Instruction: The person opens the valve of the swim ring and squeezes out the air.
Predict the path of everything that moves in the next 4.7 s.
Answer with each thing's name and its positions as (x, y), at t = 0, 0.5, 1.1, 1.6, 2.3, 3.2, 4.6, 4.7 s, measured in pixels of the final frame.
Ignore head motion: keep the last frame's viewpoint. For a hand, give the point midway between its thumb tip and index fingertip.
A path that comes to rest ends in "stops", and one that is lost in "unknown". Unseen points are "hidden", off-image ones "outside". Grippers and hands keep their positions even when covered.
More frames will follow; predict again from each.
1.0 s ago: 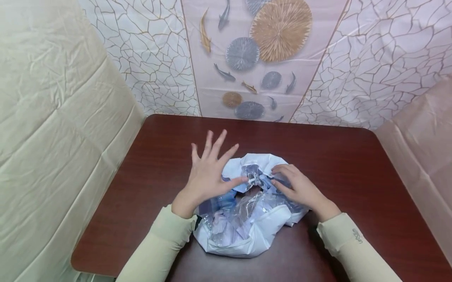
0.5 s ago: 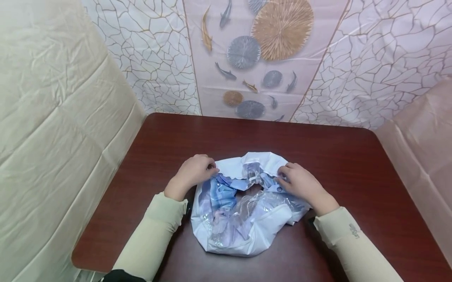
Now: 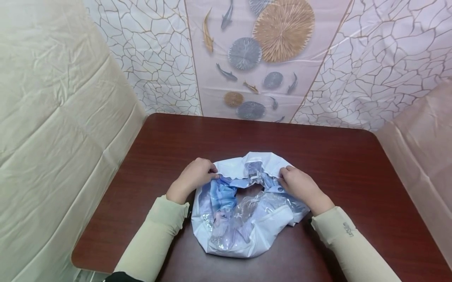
deflated blue printed swim ring: (249, 203) (248, 203) (250, 204) (247, 203) (247, 204) (246, 198) (247, 193) (248, 193)
left hand: (223, 175) (221, 171) (212, 165) (201, 159) (214, 160) (209, 149) (187, 169) (187, 173)
right hand: (284, 178) (284, 177) (292, 173) (303, 165) (298, 162) (303, 156) (323, 178) (322, 184)

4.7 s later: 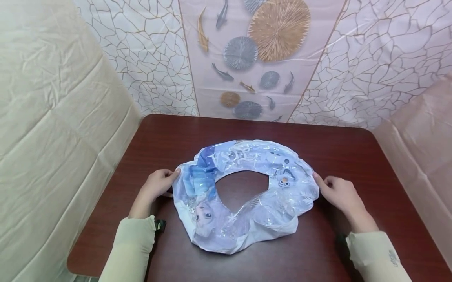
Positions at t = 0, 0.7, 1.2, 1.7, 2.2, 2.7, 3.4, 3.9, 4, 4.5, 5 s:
deflated blue printed swim ring: (245, 194) (245, 197) (241, 184) (242, 186) (242, 186) (244, 189) (244, 188) (244, 187) (244, 186) (245, 192) hidden
left hand: (183, 174) (180, 187) (174, 181) (181, 191) (188, 207) (181, 207) (196, 159) (188, 154) (188, 154) (185, 171) unknown
right hand: (320, 184) (301, 223) (316, 214) (316, 216) (306, 220) (316, 214) (315, 181) (318, 183) stops

